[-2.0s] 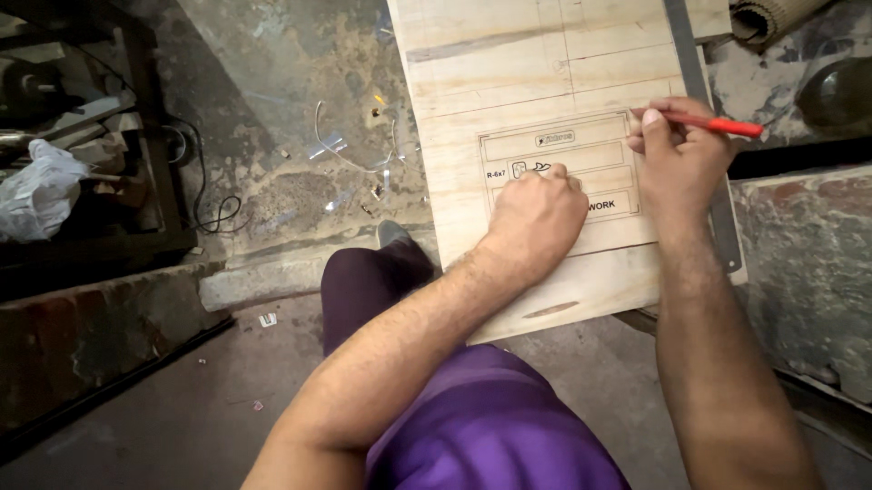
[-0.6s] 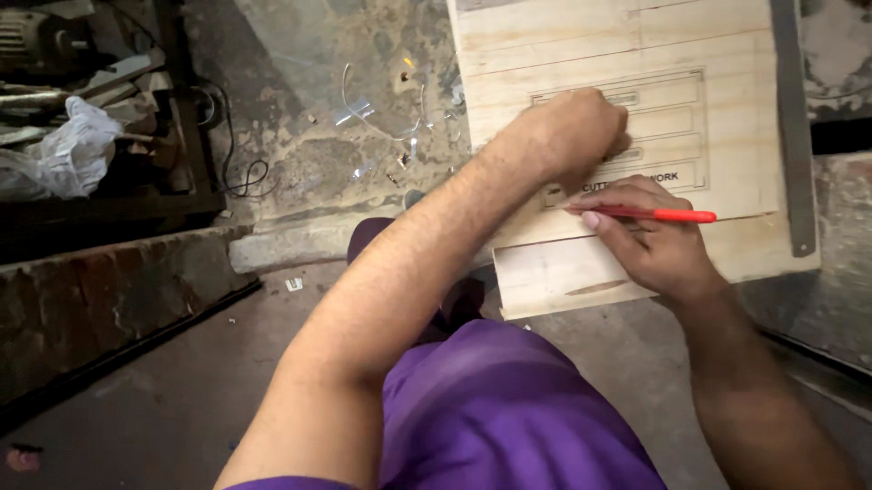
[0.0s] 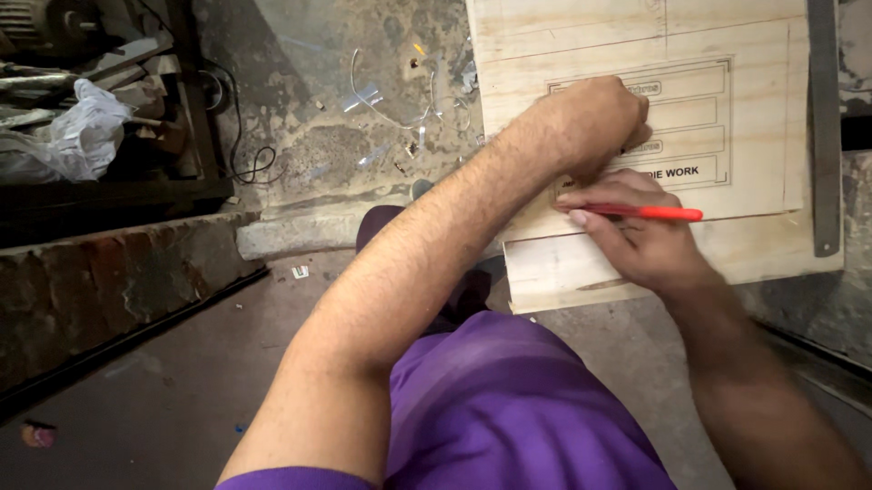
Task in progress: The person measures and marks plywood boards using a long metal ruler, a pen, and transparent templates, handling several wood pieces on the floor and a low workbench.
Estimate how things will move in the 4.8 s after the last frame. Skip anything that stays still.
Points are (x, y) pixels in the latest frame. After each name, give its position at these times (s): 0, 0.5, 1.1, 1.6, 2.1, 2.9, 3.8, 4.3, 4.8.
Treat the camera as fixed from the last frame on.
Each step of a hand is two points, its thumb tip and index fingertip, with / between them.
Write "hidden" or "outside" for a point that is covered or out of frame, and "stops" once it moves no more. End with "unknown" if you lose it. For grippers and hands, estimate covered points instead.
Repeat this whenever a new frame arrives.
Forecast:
red pen: (629, 210) (641, 203) (766, 172) (787, 164) (758, 166) (762, 171) (759, 183) (758, 178) (750, 184)
left hand: (640, 142)/(617, 131) (631, 141)/(639, 109) (599, 134)/(600, 112) (556, 153)/(590, 137) (537, 171)/(593, 127) (536, 179)/(592, 127) (537, 175)/(594, 131) stops
right hand: (575, 216)/(565, 198) (585, 209)/(577, 195) (695, 179)/(689, 177) (713, 155)/(719, 153) (686, 150)/(698, 152) (689, 154)/(705, 150) (686, 162)/(698, 160) stops

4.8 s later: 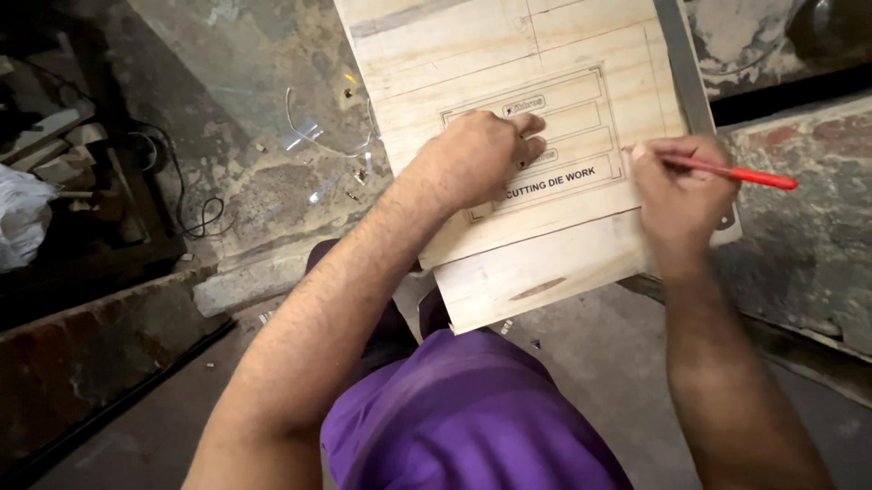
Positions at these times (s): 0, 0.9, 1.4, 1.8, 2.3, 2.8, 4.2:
red pen: (710, 167) (726, 176) (674, 206) (679, 199) (685, 185) (686, 184) (622, 200)
left hand: (498, 184)/(545, 141) (495, 181)/(545, 140) (501, 166)/(550, 139) (501, 167)/(551, 138) (505, 165)/(553, 139) (503, 168)/(553, 138) (536, 148)/(573, 128)
right hand: (641, 152)/(654, 150) (644, 160)/(658, 158) (601, 195)/(609, 188) (602, 193)/(610, 195) (603, 188)/(614, 187) (604, 188)/(614, 187) (550, 199)/(560, 194)

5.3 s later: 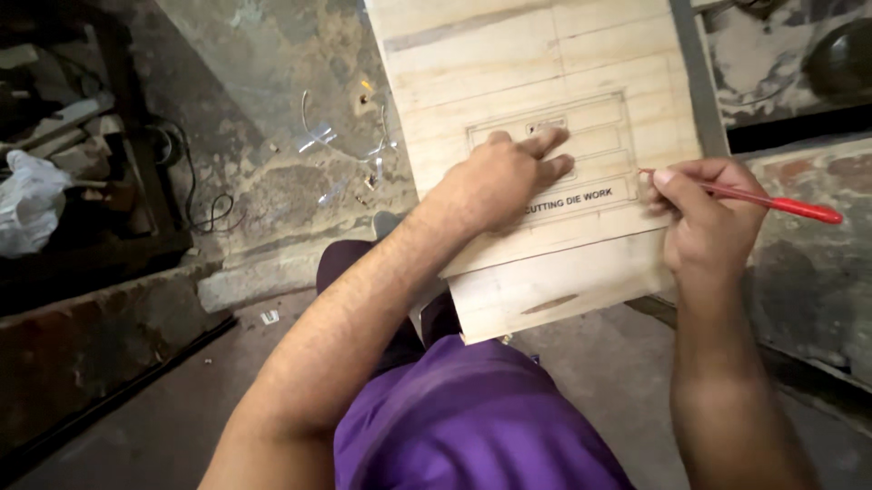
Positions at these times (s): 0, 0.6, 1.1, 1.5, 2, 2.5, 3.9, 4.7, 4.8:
red pen: (743, 196) (718, 155) (714, 149) (709, 155) (705, 159) (729, 150) (724, 162) (758, 80) (714, 60)
left hand: (516, 188)/(569, 159) (514, 206)/(578, 168) (520, 204)/(585, 172) (521, 203)/(584, 172) (515, 202)/(586, 171) (515, 202)/(589, 172) (516, 207)/(591, 173) stops
right hand: (665, 172)/(674, 175) (647, 137)/(662, 134) (642, 139)/(655, 135) (642, 144)/(651, 140) (639, 146)/(648, 145) (649, 143)/(662, 135) (660, 143)/(670, 139) (672, 124)/(704, 82) (665, 119)/(689, 68)

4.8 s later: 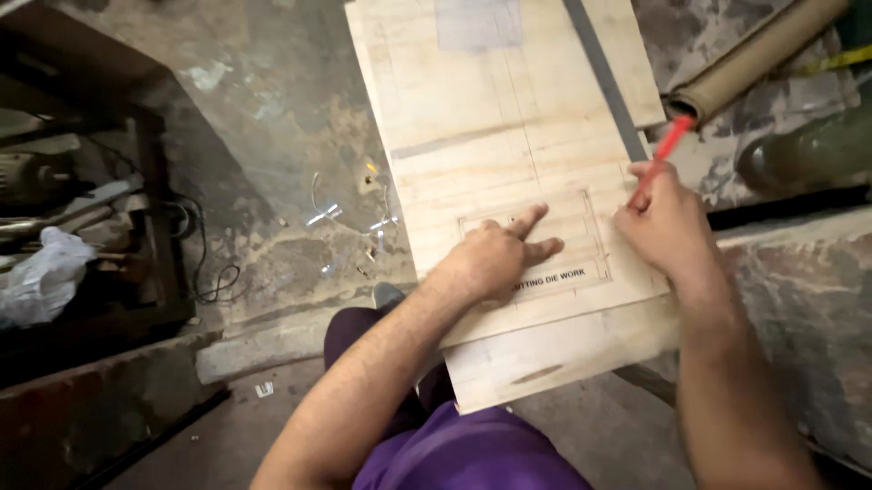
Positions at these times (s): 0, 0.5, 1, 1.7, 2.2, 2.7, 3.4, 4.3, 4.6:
red pen: (655, 169) (561, 114) (555, 105) stops
black marker: hidden outside outside outside (624, 127) (663, 198) (667, 223) (661, 222) (659, 223)
black marker cap: hidden outside outside outside (604, 113) (598, 135) stops
left hand: (500, 272)/(561, 242) (510, 264)/(567, 233) (534, 276)/(562, 241) (539, 261)/(564, 228) (509, 236)/(565, 213) (502, 240)/(564, 216) (518, 237)/(568, 219) stops
right hand: (618, 208)/(636, 171) (572, 114)/(589, 90) outside outside (616, 129)/(616, 122) (630, 197)/(622, 183) (618, 213)/(621, 206) stops

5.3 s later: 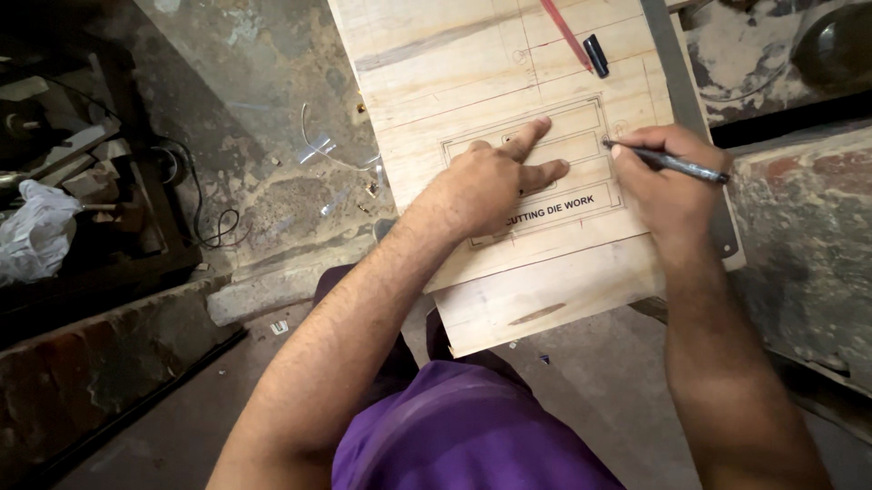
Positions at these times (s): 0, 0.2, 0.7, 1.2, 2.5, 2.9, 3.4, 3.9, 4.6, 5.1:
black marker: (668, 161) (692, 157) (691, 130) (672, 118) (683, 145) (651, 208) (566, 291) (538, 272) (428, 167) (475, 137)
black marker cap: (595, 56) (595, 56) (595, 56) (595, 56) (596, 108) (584, 179) (528, 243) (512, 223) (476, 115) (522, 94)
transparent template printed CUTTING DIE WORK: (533, 171) (533, 171) (533, 171) (533, 171) (533, 171) (533, 171) (533, 171) (533, 171) (533, 171) (626, 260)
left hand: (506, 188)/(569, 165) (501, 192)/(568, 164) (500, 209)/(571, 160) (535, 130)/(562, 102) (582, 101)/(587, 93) (578, 175)/(573, 158) (511, 203)/(523, 208) (521, 214)/(516, 218) (481, 137)/(466, 114) (504, 127)/(510, 81)
right hand: (624, 147)/(631, 141) (641, 136)/(650, 134) (669, 123)/(656, 106) (652, 113)/(662, 102) (668, 141)/(663, 119) (643, 198)/(632, 178) (540, 291)/(554, 265) (548, 295)/(559, 274) (574, 264)/(643, 281) (624, 304)/(640, 320)

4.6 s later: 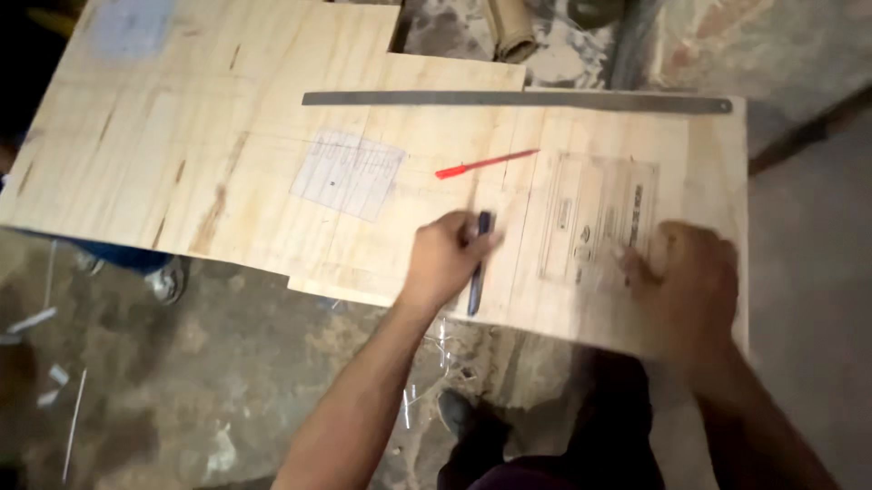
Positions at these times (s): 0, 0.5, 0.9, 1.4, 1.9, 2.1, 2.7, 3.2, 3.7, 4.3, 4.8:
black marker: (478, 276) (485, 242) (488, 230) stops
black marker cap: (484, 225) (494, 199) (494, 187) stops
transparent template printed CUTTING DIE WORK: (598, 222) (616, 247) (630, 198) (278, 119) (149, 41) (151, 33) outside outside outside outside outside
left hand: (495, 234)/(473, 232) (498, 224)/(478, 200) (472, 213)/(462, 200) (290, 166)/(295, 145) (155, 91)/(160, 81) (156, 75)/(163, 62) (181, 17)/(185, 8) (205, 14)/(195, 1) (189, 15)/outside (206, 116)/(215, 109) (311, 146)/(314, 120)
right hand: (614, 259)/(659, 233) (663, 263)/(681, 266) (673, 256)/(683, 264) (373, 172)/(384, 160) (336, 209)/(348, 204) (323, 194)/(336, 193) (307, 176)/(323, 179) (327, 180)/(343, 181) (306, 174)/(323, 169) (329, 191)/(335, 185) (397, 216)/(413, 206)

